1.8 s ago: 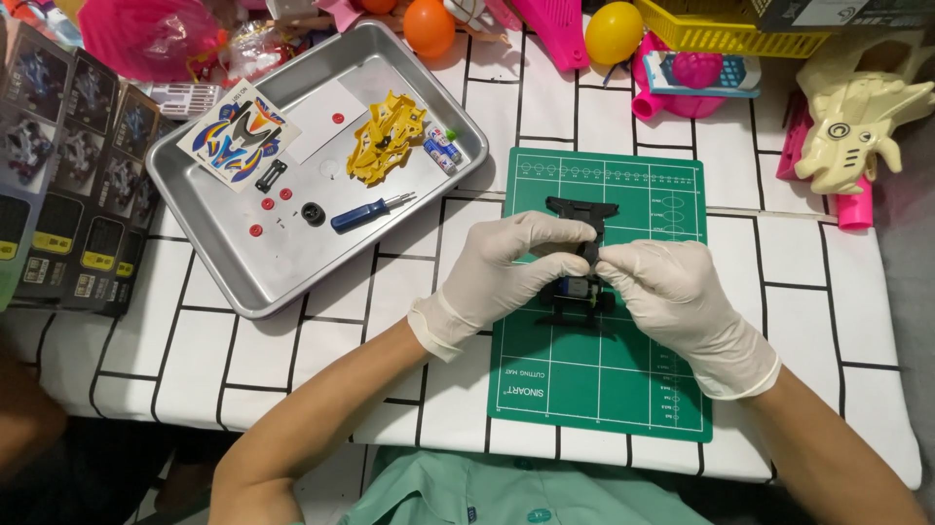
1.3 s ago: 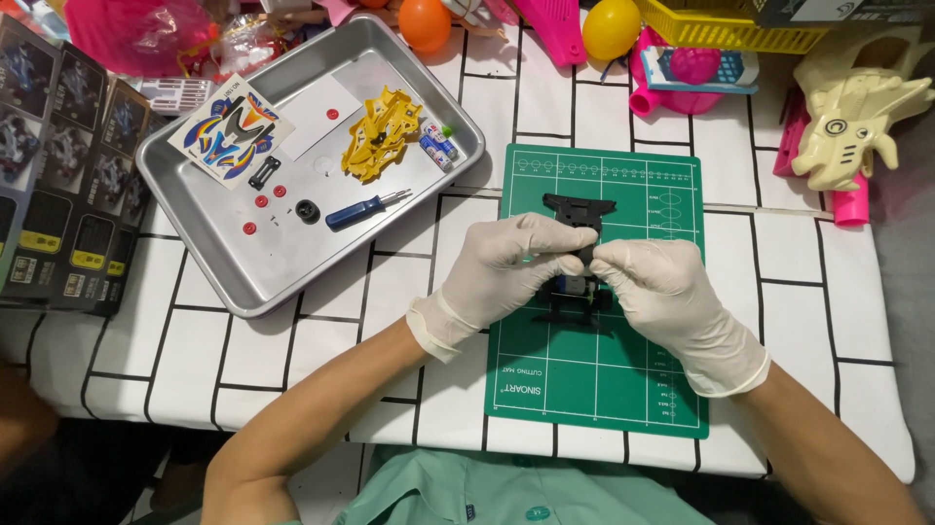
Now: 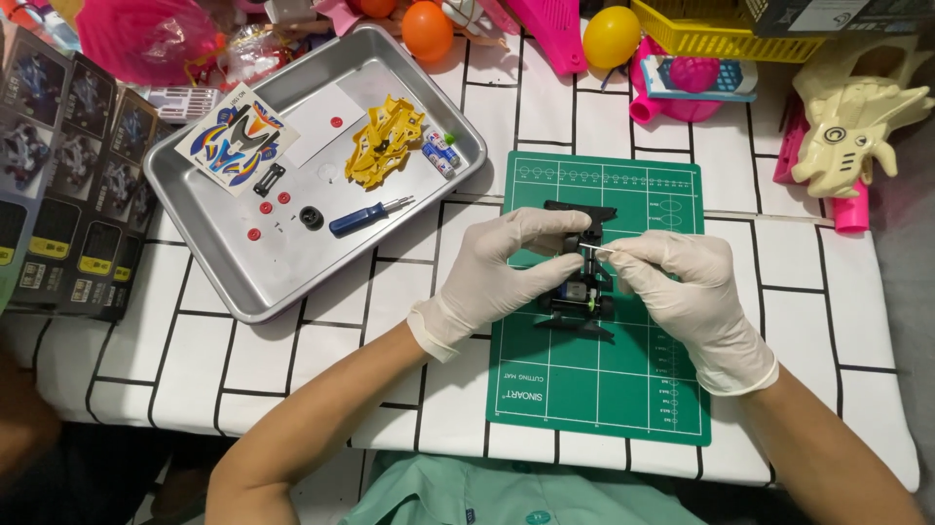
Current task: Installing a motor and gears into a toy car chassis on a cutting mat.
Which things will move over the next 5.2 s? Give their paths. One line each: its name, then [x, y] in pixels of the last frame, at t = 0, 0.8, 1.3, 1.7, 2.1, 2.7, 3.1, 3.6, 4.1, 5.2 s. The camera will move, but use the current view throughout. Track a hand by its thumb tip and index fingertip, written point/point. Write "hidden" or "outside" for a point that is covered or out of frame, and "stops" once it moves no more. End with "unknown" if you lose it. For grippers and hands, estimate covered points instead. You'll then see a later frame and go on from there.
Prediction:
black wheel with metal axle: [600, 251] [581, 257] [625, 225] [667, 213] [662, 225] [663, 224] [666, 226] [662, 229] [642, 229] [623, 221]
left hand: [581, 260]/[586, 216] [579, 245]/[589, 222] [574, 237]/[579, 204] [569, 241]/[547, 180] [571, 233]/[552, 194] [565, 223]/[559, 189] [559, 221]/[560, 188] [560, 220]/[562, 189] [562, 228]/[569, 189] [561, 232]/[566, 192]
right hand: [606, 253]/[602, 261] [575, 263]/[592, 234] [614, 235]/[621, 211] [643, 225]/[646, 206] [654, 231]/[641, 225] [655, 223]/[642, 220] [655, 225]/[641, 223] [654, 229]/[640, 226] [631, 242]/[625, 226] [614, 238]/[626, 212]

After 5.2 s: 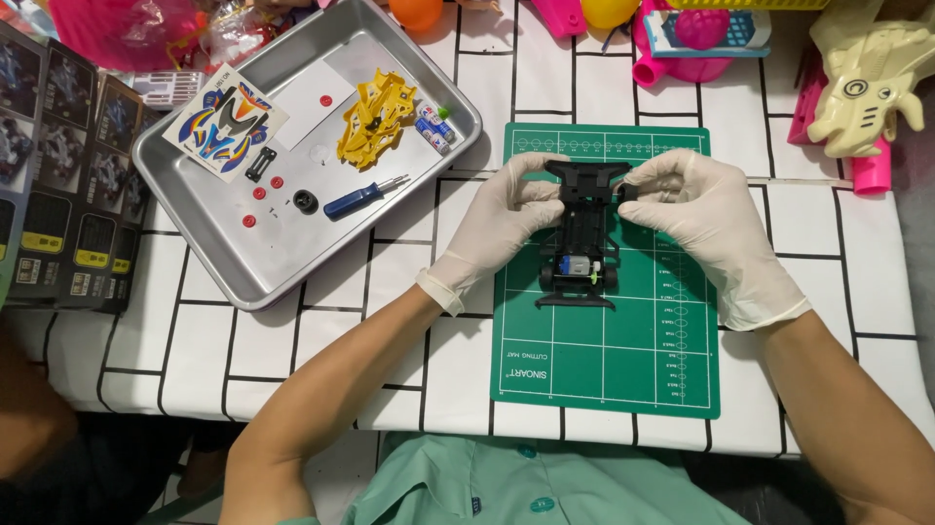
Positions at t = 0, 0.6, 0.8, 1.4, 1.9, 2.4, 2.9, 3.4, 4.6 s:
black toy car chassis: [583, 233] [581, 236] [582, 236] [585, 237] [589, 236] [600, 237] [609, 233] [611, 231] [602, 214]
black toy wheel: [305, 201] [305, 201] [305, 201] [305, 201] [305, 201] [305, 201] hidden hidden [566, 169]
left hand: [563, 207]/[567, 163] [566, 202]/[570, 163] [563, 205]/[563, 171] [560, 197]/[564, 193] [574, 191]/[572, 187] [577, 202]/[578, 191] [324, 173]/[307, 162] [303, 191]/[303, 177] [564, 178]/[566, 147]
right hand: [619, 211]/[632, 183] [618, 214]/[638, 175] [617, 215]/[632, 154] [617, 200]/[614, 169] [598, 210]/[614, 151] [607, 198]/[623, 149] [612, 194]/[627, 153] [604, 195]/[622, 148] [589, 174]/[616, 131]

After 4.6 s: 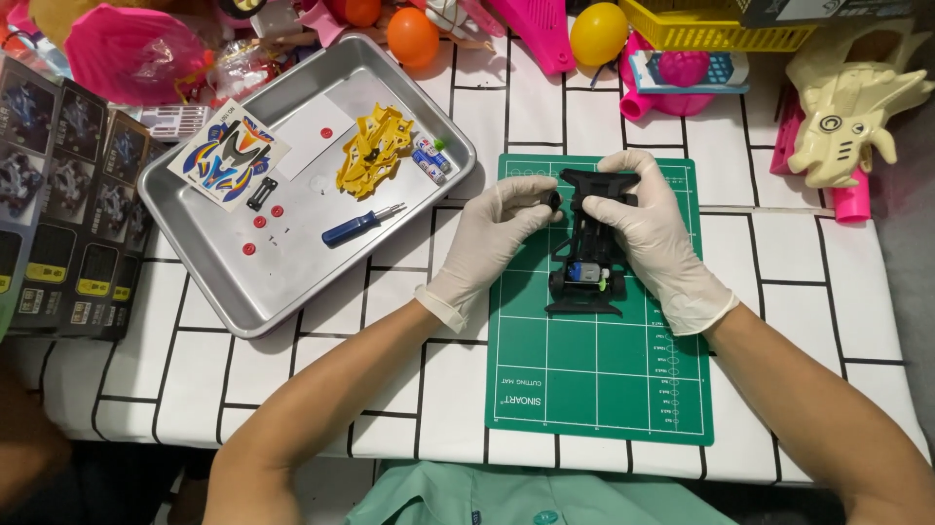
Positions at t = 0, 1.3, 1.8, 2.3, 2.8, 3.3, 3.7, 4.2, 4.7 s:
left hand: [554, 208]/[555, 179] [559, 218]/[555, 187] [561, 223]/[551, 188] [566, 225]/[553, 192] [566, 230]/[551, 197] [561, 224]/[547, 198] [563, 225]/[548, 197] [562, 226]/[549, 201] [551, 214]/[543, 195]
right hand: [578, 205]/[603, 164] [574, 214]/[595, 174] [574, 215]/[595, 176] [575, 214]/[594, 179] [579, 214]/[600, 185] stops

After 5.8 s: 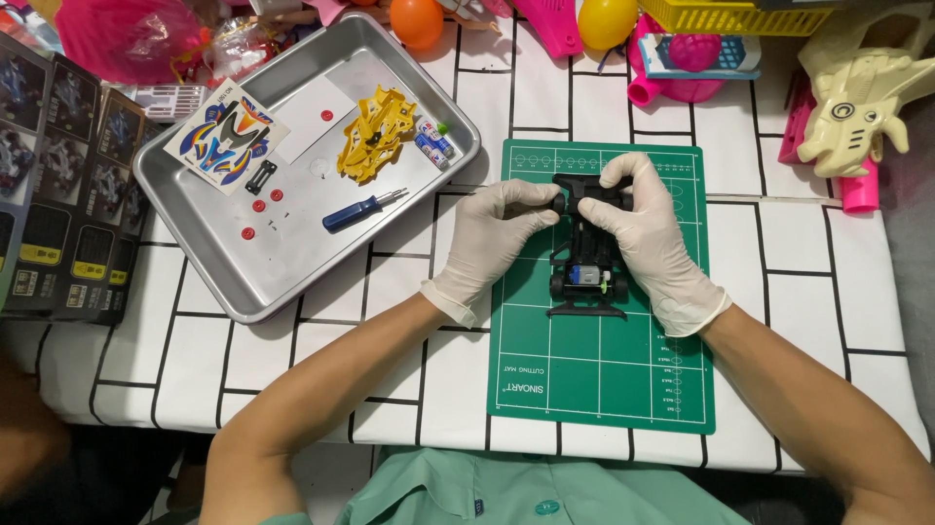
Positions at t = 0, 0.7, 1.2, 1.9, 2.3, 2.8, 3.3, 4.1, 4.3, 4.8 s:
left hand: [568, 217]/[556, 192] [567, 217]/[557, 192] [567, 218]/[555, 191] [566, 218]/[553, 194] [567, 217]/[555, 193] [567, 219]/[555, 194] [559, 197]/[546, 170] [548, 190]/[543, 176] [549, 190]/[546, 174] [552, 195]/[550, 173]
right hand: [580, 204]/[608, 182] [579, 205]/[607, 186] [581, 204]/[609, 184] [579, 207]/[608, 188] [577, 207]/[607, 188] [578, 207]/[609, 190] [570, 201]/[592, 142] [608, 201]/[608, 166] stops

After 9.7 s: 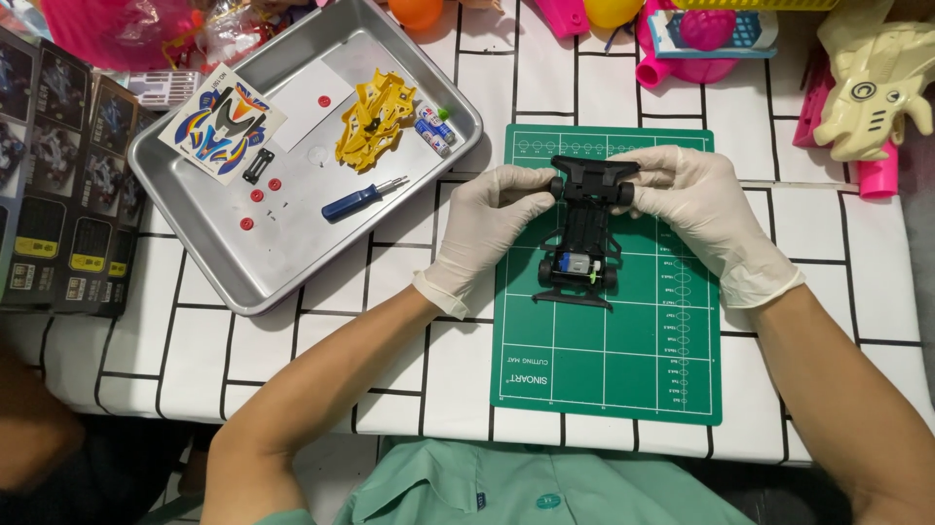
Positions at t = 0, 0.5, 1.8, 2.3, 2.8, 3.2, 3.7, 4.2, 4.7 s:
left hand: [558, 196]/[550, 170] [570, 203]/[558, 170] [564, 209]/[554, 180] [567, 201]/[557, 171] [560, 197]/[542, 160] [562, 194]/[552, 165] [565, 195]/[550, 150] [562, 199]/[547, 139] [555, 203]/[549, 140]

